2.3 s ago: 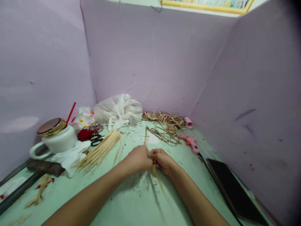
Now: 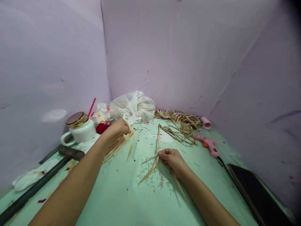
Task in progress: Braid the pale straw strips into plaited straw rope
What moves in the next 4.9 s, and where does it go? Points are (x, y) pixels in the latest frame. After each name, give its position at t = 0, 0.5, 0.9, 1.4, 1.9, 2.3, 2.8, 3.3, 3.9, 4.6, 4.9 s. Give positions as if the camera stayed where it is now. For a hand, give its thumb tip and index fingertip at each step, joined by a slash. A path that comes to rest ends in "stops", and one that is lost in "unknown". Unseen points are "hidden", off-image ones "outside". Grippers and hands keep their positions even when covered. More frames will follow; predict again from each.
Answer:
pale straw strip: (130, 149) (130, 152) (139, 164) (141, 162) (138, 167) (146, 181) hidden hidden hidden hidden hidden
left hand: (130, 133)/(129, 134) (137, 146)/(137, 146) (152, 159)/(149, 157) (151, 153)/(152, 154) (154, 156)/(153, 157) (159, 156)/(159, 158) (160, 157)/(159, 154) (160, 155)/(160, 157) (162, 154)/(161, 156) (161, 157)/(159, 155) (160, 156)/(157, 155)
right hand: (158, 154)/(160, 157) (158, 153)/(159, 156) (158, 153)/(159, 157) (158, 153)/(159, 156) (159, 154)/(159, 157) (160, 154)/(161, 155) (161, 154)/(161, 154) (160, 153)/(163, 157) (163, 156)/(163, 155) (164, 160)/(163, 162) (162, 163)/(159, 165)

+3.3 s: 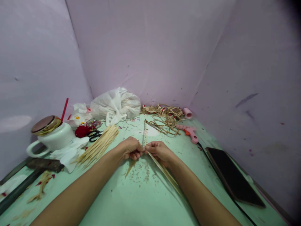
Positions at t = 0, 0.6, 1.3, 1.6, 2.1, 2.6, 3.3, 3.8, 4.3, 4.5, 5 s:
left hand: (144, 151)/(145, 152) (147, 150)/(146, 152) (145, 152)/(143, 150) (144, 151)/(142, 151) (144, 150)/(143, 152) (144, 152)/(143, 153) (144, 154)/(144, 154) (143, 153)/(144, 155) (146, 160)/(147, 163) (146, 151)/(144, 156) (145, 154)/(143, 154)
right hand: (144, 148)/(147, 152) (147, 151)/(147, 150) (149, 155)/(148, 157) (147, 158)/(145, 160) (150, 144)/(149, 148) (144, 154)/(146, 154) (146, 157)/(145, 154) (145, 151)/(146, 154) (147, 152)/(148, 152) (147, 152)/(149, 154) (147, 153)/(146, 155)

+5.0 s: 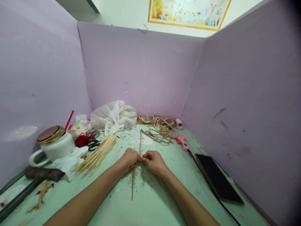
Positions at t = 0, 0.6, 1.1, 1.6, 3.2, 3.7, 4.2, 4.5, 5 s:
pale straw strip: hidden hidden hidden hidden hidden (109, 163) (118, 155) (119, 150) (160, 154)
left hand: (141, 161)/(140, 161) (141, 160)/(138, 161) (140, 162)/(139, 163) (143, 165)/(141, 168) unknown
right hand: (143, 160)/(142, 162) (142, 164)/(141, 168) (141, 159)/(144, 162) (142, 161)/(144, 162) (119, 142)/(119, 142) (111, 149)/(111, 148) (118, 140)/(118, 139) (121, 135)/(120, 135) (144, 147)/(145, 147)

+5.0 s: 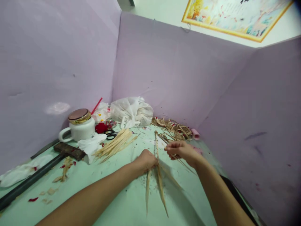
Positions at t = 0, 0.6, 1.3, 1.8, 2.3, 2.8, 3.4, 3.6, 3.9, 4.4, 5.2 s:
pale straw strip: (182, 162) (176, 180) (177, 185) (178, 188) (159, 194) hidden hidden hidden hidden hidden hidden
left hand: (157, 165)/(157, 164) (160, 163)/(157, 165) (161, 164)/(159, 165) (159, 164)/(159, 167) (161, 162)/(160, 165) (161, 163)/(160, 166) (158, 165)/(159, 167) (155, 164)/(156, 167) (155, 164)/(154, 167) (165, 174)/(162, 176) (160, 167)/(159, 168)
right hand: (165, 150)/(166, 150) (163, 162)/(163, 167) (161, 165)/(162, 166) (162, 164)/(165, 167) (160, 160)/(162, 162) (159, 161)/(164, 164) (161, 165)/(162, 165) (159, 165)/(162, 167) (160, 165)/(163, 166) (161, 165)/(162, 165) (163, 168)/(162, 170)

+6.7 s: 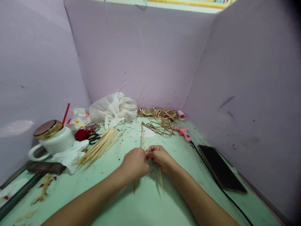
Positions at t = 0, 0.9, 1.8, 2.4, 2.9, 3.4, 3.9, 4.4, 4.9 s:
left hand: (144, 165)/(144, 166) (145, 158)/(143, 160) (145, 157)/(142, 158) (142, 159)/(140, 162) (144, 156)/(143, 161) (144, 162)/(144, 163) (143, 162)/(145, 164) (144, 160)/(144, 162) (143, 161)/(141, 164)
right hand: (146, 156)/(146, 155) (149, 158)/(146, 158) (148, 151)/(149, 155) (146, 159)/(147, 159) (146, 159)/(147, 159) (148, 162)/(145, 162) (146, 168)/(145, 171) (147, 157)/(146, 161) (146, 159)/(147, 160)

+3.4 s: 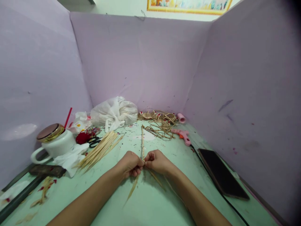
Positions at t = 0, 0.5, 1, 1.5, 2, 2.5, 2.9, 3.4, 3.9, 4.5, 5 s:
pale straw strip: hidden hidden hidden hidden hidden (113, 147) (113, 147) (113, 147) (113, 147) (121, 140) (159, 171)
left hand: (142, 165)/(143, 167) (142, 166)/(143, 168) (143, 164)/(143, 165) (141, 165)/(140, 168) (144, 173)/(143, 177) (143, 164)/(139, 168) (142, 165)/(141, 167) (143, 165)/(142, 165) (144, 167)/(142, 165) (141, 167)/(140, 164) (143, 166)/(141, 167)
right hand: (146, 166)/(144, 165) (144, 172)/(144, 175) (146, 161)/(144, 164) (145, 163)/(146, 164) (143, 164)/(144, 163) (143, 167)/(143, 164) (147, 167)/(145, 167) (165, 158)/(166, 159) (126, 136)/(126, 136) (121, 129)/(124, 130) (150, 162)/(150, 165)

